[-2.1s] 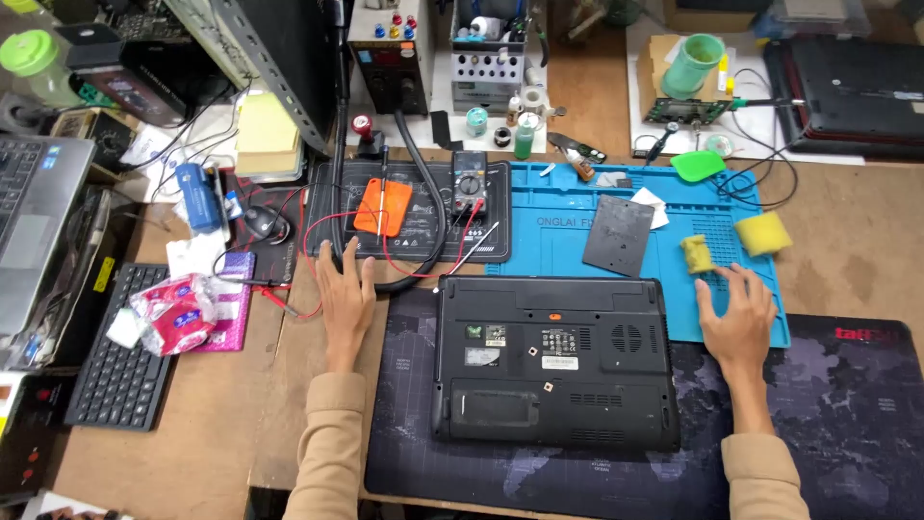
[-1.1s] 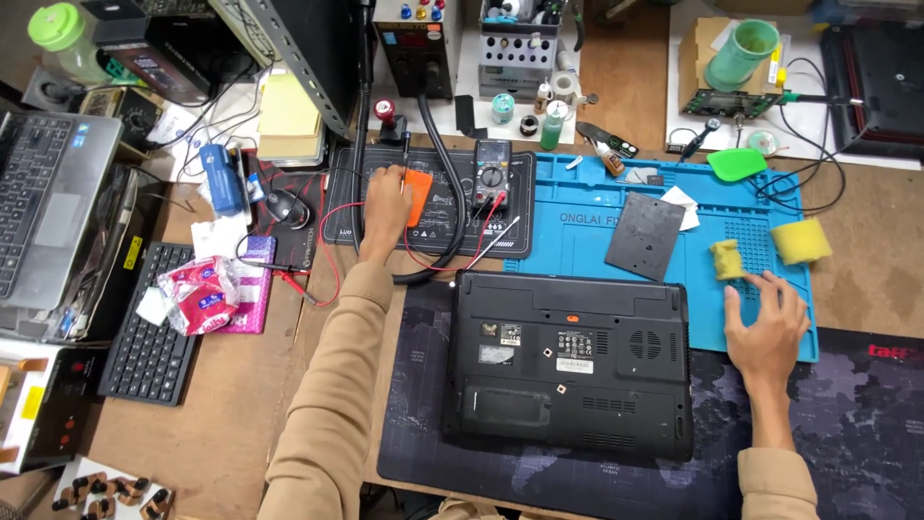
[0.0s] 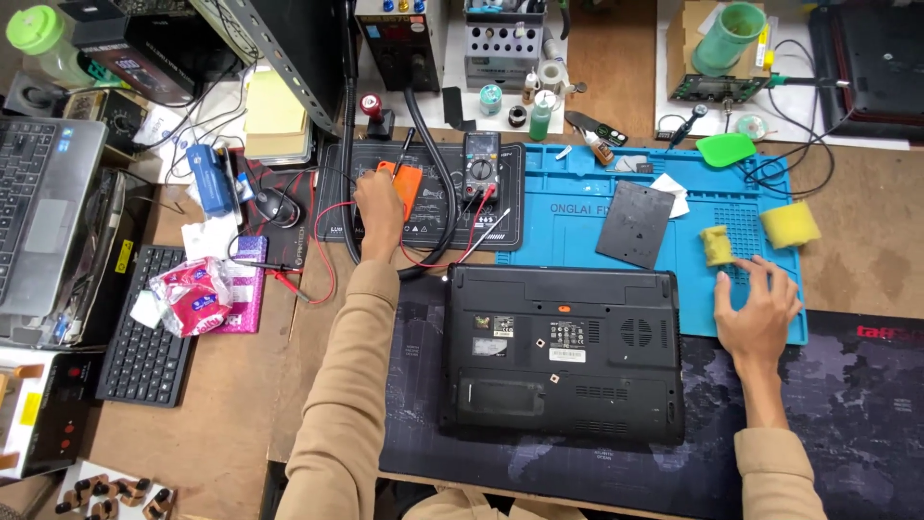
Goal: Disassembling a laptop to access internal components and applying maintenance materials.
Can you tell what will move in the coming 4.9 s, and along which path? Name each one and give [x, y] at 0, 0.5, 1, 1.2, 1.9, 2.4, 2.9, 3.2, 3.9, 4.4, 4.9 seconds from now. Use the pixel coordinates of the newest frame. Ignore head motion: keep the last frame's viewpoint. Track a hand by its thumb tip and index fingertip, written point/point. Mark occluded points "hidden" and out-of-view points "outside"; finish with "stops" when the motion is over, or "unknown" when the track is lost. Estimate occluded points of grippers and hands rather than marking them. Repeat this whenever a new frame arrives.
blue-handled screwdriver: [400, 156] [398, 157] [400, 165] [392, 155] [362, 148] [638, 327] [575, 331] [492, 335] [440, 286] [535, 253] [545, 259]
left hand: [379, 192]/[387, 184] [379, 194]/[385, 190] [380, 190]/[384, 195] [367, 173]/[378, 169] [354, 168]/[366, 173] [588, 327]/[599, 323] [552, 329]/[550, 286] [505, 303]/[513, 263] [462, 294]/[480, 302] [535, 295]/[539, 270] [536, 302]/[535, 269]
right hand: [724, 279]/[737, 262] [728, 283]/[738, 266] [728, 282]/[738, 265] [732, 281]/[739, 266] [777, 286]/[764, 276] [633, 326]/[623, 317] [577, 342]/[557, 335] [472, 336]/[507, 344] [568, 327]/[572, 308] [563, 336]/[555, 307] [561, 334]/[559, 308]

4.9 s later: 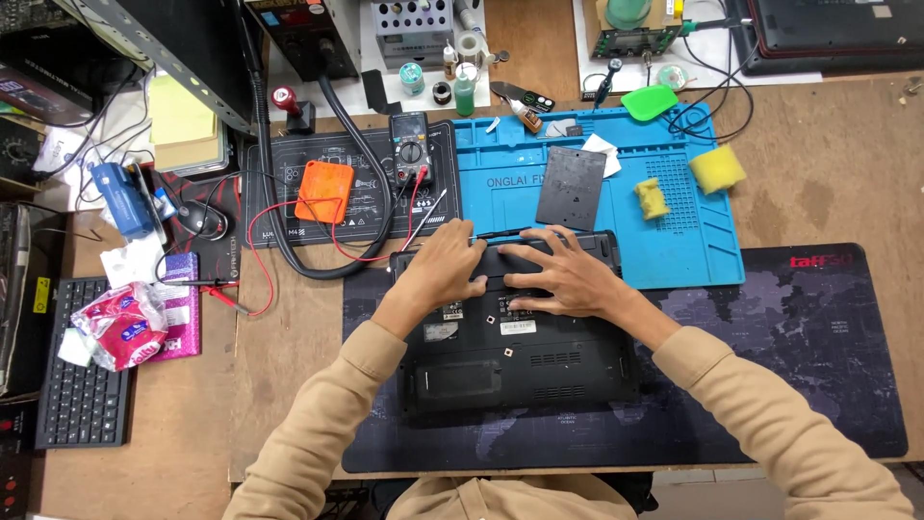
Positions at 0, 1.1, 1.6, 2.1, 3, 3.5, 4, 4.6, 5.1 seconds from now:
blue-handled screwdriver: [488, 235] [458, 204] [514, 231] [578, 261] [538, 270] [510, 268] [488, 291] [491, 296] [465, 312]
long black laptop battery: [504, 250] [497, 225] [530, 210] [645, 256] [648, 279] [659, 289] stops
small brown bottle with white cap: [525, 117] [525, 117] [525, 117] [525, 117] [525, 117] [525, 117] [527, 114] [528, 172] [499, 287]
left hand: [485, 281]/[480, 247] [463, 225]/[453, 224] [438, 276]/[450, 263] [556, 289]/[573, 279] [526, 301]/[544, 292] [499, 293]/[510, 265] [500, 295]/[500, 291] [503, 299]/[506, 292] [498, 304]/[488, 270]
right hand: [509, 309]/[505, 283] [506, 244]/[511, 208] [531, 239]/[558, 197] [627, 281]/[669, 266] [633, 298]/[675, 286] [548, 195]/[553, 180] [527, 130]/[535, 111] [513, 187]/[528, 175] [495, 307]/[510, 290]

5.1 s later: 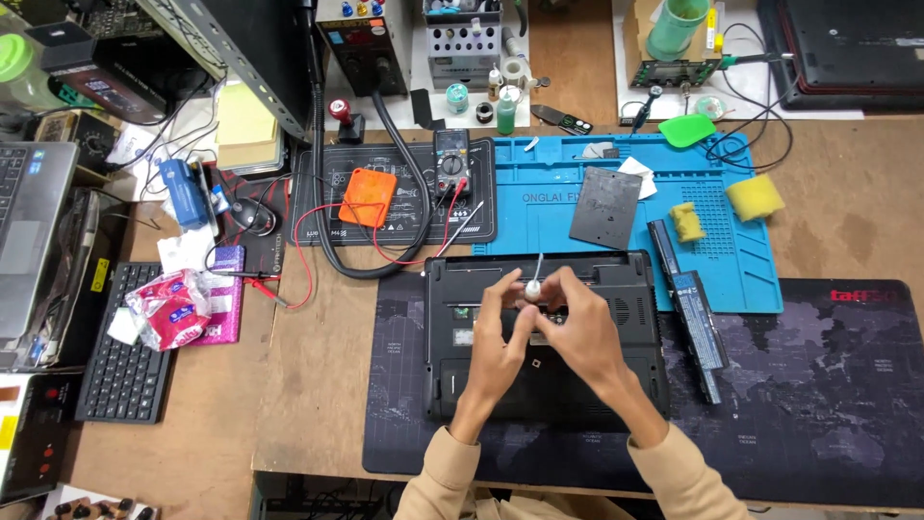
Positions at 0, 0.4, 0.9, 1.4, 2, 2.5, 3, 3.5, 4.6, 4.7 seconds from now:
small brown bottle with white cap: [531, 292] [514, 313] [496, 319] [506, 336] [506, 338] [505, 338] [505, 338] [512, 340] [555, 147] [554, 121]
left hand: [529, 308]/[522, 274] [520, 317]/[533, 297] [502, 321]/[517, 305] [519, 330]/[528, 334] [519, 335]/[528, 337] [518, 336]/[527, 340] [518, 339]/[525, 343] [520, 337]/[528, 342] [499, 276]/[489, 229] [505, 277]/[496, 230]
right hand: [525, 313]/[541, 297] [531, 331]/[546, 269] [548, 322]/[539, 310] [535, 330]/[520, 305] [536, 336]/[522, 313] [538, 337]/[526, 315] [537, 339]/[525, 316] [528, 338]/[517, 327] [546, 144]/[551, 124] [546, 119]/[555, 89]

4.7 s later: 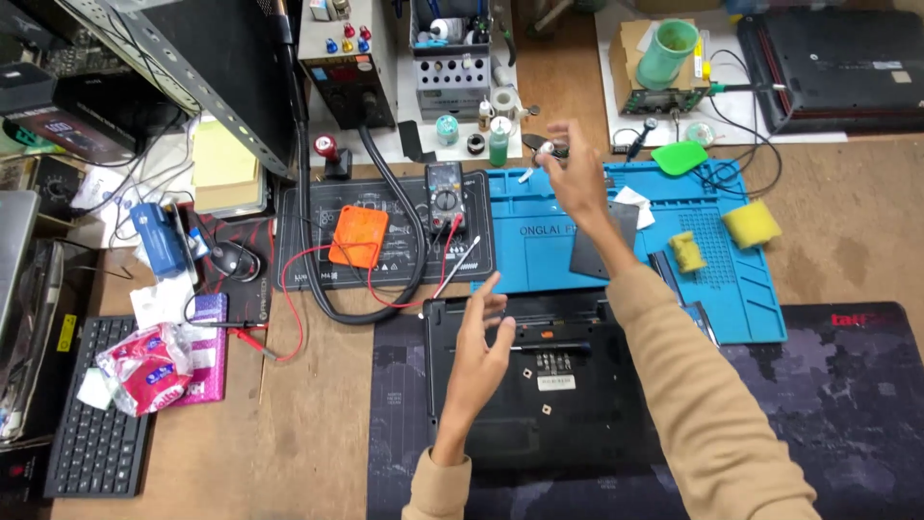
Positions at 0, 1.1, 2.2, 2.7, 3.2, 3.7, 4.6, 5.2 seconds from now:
small brown bottle with white cap: [547, 153] [512, 137] stops
black digital multimeter: [445, 195] [439, 191] [469, 192] [424, 158] [416, 144] [418, 152] stops
red and black test leads: [292, 274] [292, 274] [292, 274] [292, 274] [292, 274] [427, 257] [429, 291] [420, 251]
left hand: [510, 324]/[497, 275] [394, 319]/[398, 289] [439, 294]/[437, 277] [457, 239]/[417, 205] [443, 284]/[439, 241] [424, 266]/[422, 253] [436, 295]/[437, 296] [329, 319]/[338, 333]
right hand: [540, 154]/[548, 124] [419, 221]/[458, 190] [466, 170]/[457, 172] [404, 105]/[407, 142] [406, 134]/[435, 130] [441, 269]/[428, 258] [443, 303]/[444, 291] [522, 194]/[511, 211]

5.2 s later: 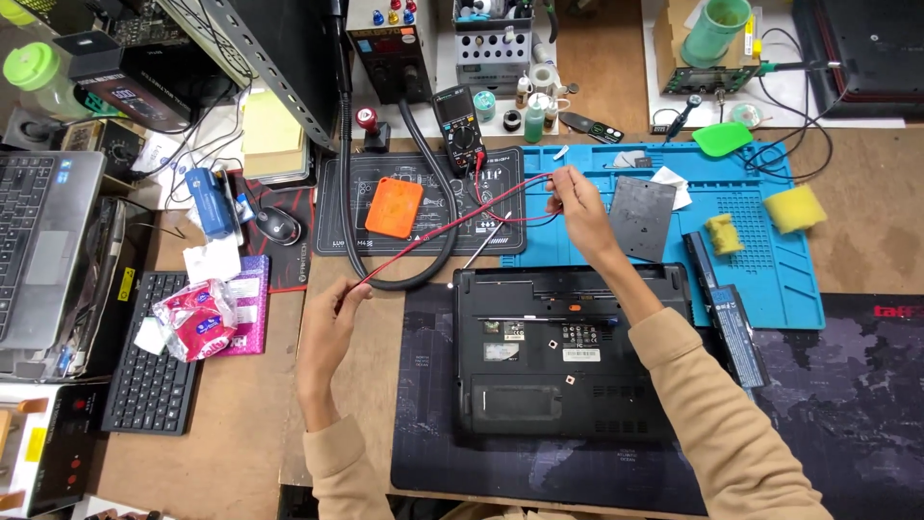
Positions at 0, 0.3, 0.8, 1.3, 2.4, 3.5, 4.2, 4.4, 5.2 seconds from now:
red and black test leads: [455, 222] [434, 189] [467, 247] [448, 304] [579, 296] [586, 252] [485, 108] [475, 83] [460, 201]
left hand: [366, 281]/[374, 295] [375, 262]/[392, 276] [466, 257]/[468, 226] [469, 244]/[448, 219] [461, 340]/[456, 351] [452, 267]/[457, 264] [410, 112]/[425, 126] [401, 115]/[416, 114] [436, 101]/[438, 88]
right hand: [559, 170]/[546, 187] [577, 173]/[588, 150] [506, 293]/[504, 297] [527, 434]/[520, 441] [710, 262]/[731, 254] [790, 238]/[796, 222] [586, 123]/[580, 152] [553, 90]/[539, 102] [474, 146]/[486, 127]

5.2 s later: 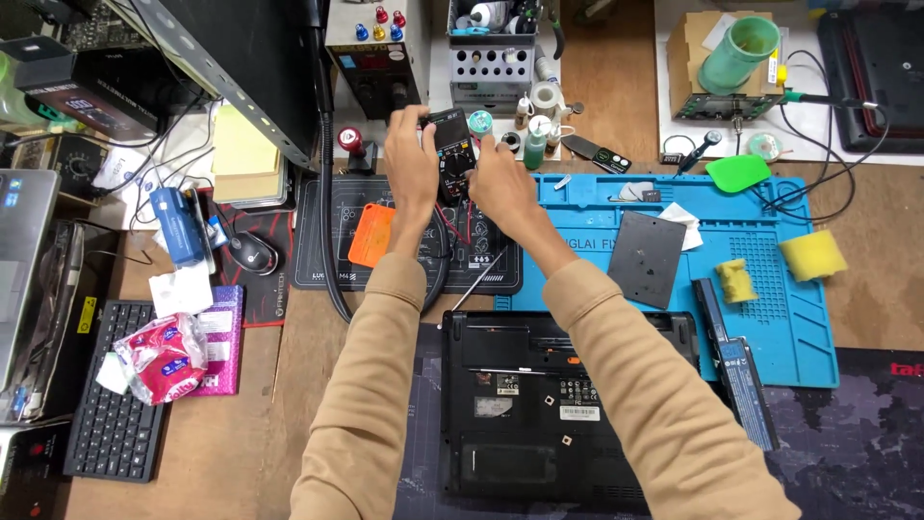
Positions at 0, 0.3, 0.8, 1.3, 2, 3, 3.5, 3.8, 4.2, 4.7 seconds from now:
blue-handled screwdriver: [528, 371] [528, 371] [528, 371] [528, 371] [528, 371] [550, 374] [604, 376] [696, 385] [637, 382] [593, 377]
left hand: [429, 126]/[432, 112] [429, 126]/[433, 123] [430, 136]/[432, 138] [392, 194]/[393, 194] [366, 271]/[361, 294] [462, 359]/[444, 320] [458, 364]/[448, 328] stops
right hand: [470, 173]/[484, 151] [453, 186]/[472, 136] [449, 184]/[473, 137] [450, 205]/[465, 168] [579, 354]/[576, 336] [583, 377]/[583, 374] [622, 387]/[630, 378] [714, 387]/[722, 377] [642, 377]/[649, 361] [593, 382]/[586, 365]

